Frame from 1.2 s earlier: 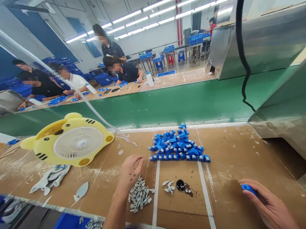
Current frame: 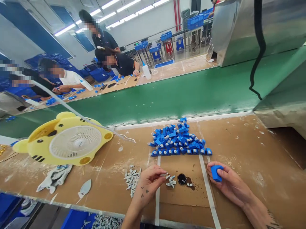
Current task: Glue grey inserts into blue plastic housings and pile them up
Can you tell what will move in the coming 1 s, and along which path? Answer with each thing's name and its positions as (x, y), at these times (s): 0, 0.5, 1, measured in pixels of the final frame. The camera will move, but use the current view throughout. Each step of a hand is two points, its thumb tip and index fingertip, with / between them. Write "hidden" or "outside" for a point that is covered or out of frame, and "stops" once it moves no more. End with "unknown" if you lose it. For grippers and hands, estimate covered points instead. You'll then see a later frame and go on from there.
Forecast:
small grey insert: (164, 175) (176, 180) (180, 181)
left hand: (164, 176)/(167, 175) (173, 179)/(181, 182) (176, 180)/(183, 183)
right hand: (215, 170)/(209, 167) (214, 166)/(209, 168) (212, 164)/(214, 173)

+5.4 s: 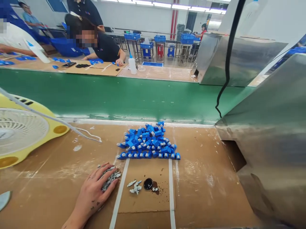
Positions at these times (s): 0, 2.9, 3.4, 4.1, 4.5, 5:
bunch of blue plastic housings: hidden hidden hidden (200, 174) (194, 175) (194, 175)
left hand: (114, 178)/(117, 171) (114, 176)/(118, 170) (113, 179)/(117, 170) (113, 177)/(117, 169) (114, 177)/(116, 169) (114, 172)/(116, 171)

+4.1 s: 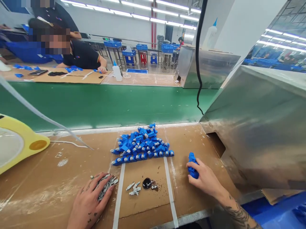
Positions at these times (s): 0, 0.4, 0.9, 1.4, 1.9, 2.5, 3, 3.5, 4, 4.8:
bunch of blue plastic housings: (193, 165) (188, 168) (188, 167) (190, 174) stops
small grey insert: hidden hidden hidden hidden (137, 185) (145, 185) (141, 196) (138, 211) (137, 208) (145, 186)
left hand: (110, 185)/(112, 177) (110, 185)/(111, 177) (109, 180)/(111, 180) (111, 180)/(116, 179) (139, 185)/(137, 188) (141, 184)/(147, 186) (136, 197)/(142, 198) (136, 208)/(140, 213) (129, 209)/(139, 213) (143, 183)/(143, 193)
right hand: (191, 176)/(185, 170) (187, 181)/(179, 167) (188, 167)/(180, 167) unknown

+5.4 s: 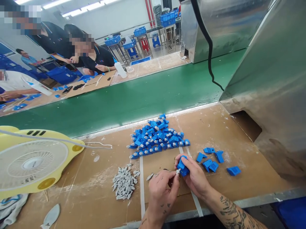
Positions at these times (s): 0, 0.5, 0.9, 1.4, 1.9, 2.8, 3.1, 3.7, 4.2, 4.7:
blue plastic housing: (185, 172) (181, 174) (183, 174) (188, 184) (187, 175) (186, 173) (185, 171) (187, 170) (183, 169) (180, 169)
small grey insert: hidden hidden hidden hidden hidden hidden (149, 177) (162, 177) (176, 176) (174, 174)
left hand: (176, 173)/(179, 177) (173, 174)/(178, 175) (172, 171)/(178, 173) (152, 147)/(152, 151) (124, 164)/(127, 165) (133, 175)/(136, 178) (148, 176)/(150, 176) (159, 176)/(163, 180) (172, 177)/(176, 180) (172, 176)/(177, 180)
right hand: (181, 157)/(177, 160) (177, 161)/(175, 163) (177, 160)/(173, 161) (178, 171)/(179, 171) (182, 178)/(180, 171) (182, 175)/(180, 169) (185, 172)/(181, 168) (185, 169)/(183, 169) (180, 163)/(179, 169) (176, 164)/(178, 171)

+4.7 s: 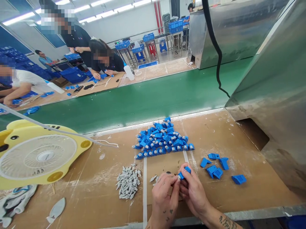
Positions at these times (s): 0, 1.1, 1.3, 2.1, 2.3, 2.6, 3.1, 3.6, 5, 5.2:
blue plastic housing: (213, 156) (218, 154) (213, 157) (189, 172) (189, 173) (190, 176) (190, 173) (185, 173) hidden hidden
small grey insert: hidden hidden hidden (159, 181) (161, 178) (165, 180) (172, 181) (179, 177) hidden hidden
blue plastic housing: (224, 163) (224, 163) (224, 163) (224, 163) (224, 163) (224, 163) (224, 163) (224, 163) hidden (207, 177)
left hand: (176, 179)/(181, 183) (122, 173)/(126, 172) (131, 171)/(135, 168) (162, 180)/(162, 180) (161, 179)/(165, 175) (163, 179)/(166, 182) (168, 179)/(171, 183) (176, 178)/(182, 181) (140, 175)/(144, 172) (139, 169)/(143, 171)
right hand: (182, 166)/(182, 175) (216, 157)/(212, 153) unknown

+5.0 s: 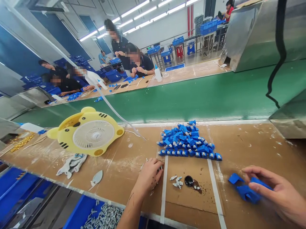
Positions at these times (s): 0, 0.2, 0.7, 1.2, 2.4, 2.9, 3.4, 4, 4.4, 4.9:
blue plastic housing: hidden (238, 192) (228, 195) (222, 192) (211, 179) (207, 181) hidden hidden hidden hidden
small grey insert: hidden hidden (166, 172) (180, 178) (199, 183) (200, 184) hidden hidden hidden hidden
blue plastic housing: (235, 179) (235, 179) (235, 179) (235, 179) (235, 179) (235, 179) (235, 179) (233, 175) (243, 179) (217, 185)
left hand: (160, 168)/(164, 168) (160, 163)/(163, 166) (166, 170)/(168, 169) (181, 180)/(183, 178) (193, 180)/(195, 188) (194, 184)/(200, 189) (165, 136)/(167, 137) (149, 161)/(151, 162) (158, 167)/(163, 168) (169, 174)/(168, 177)

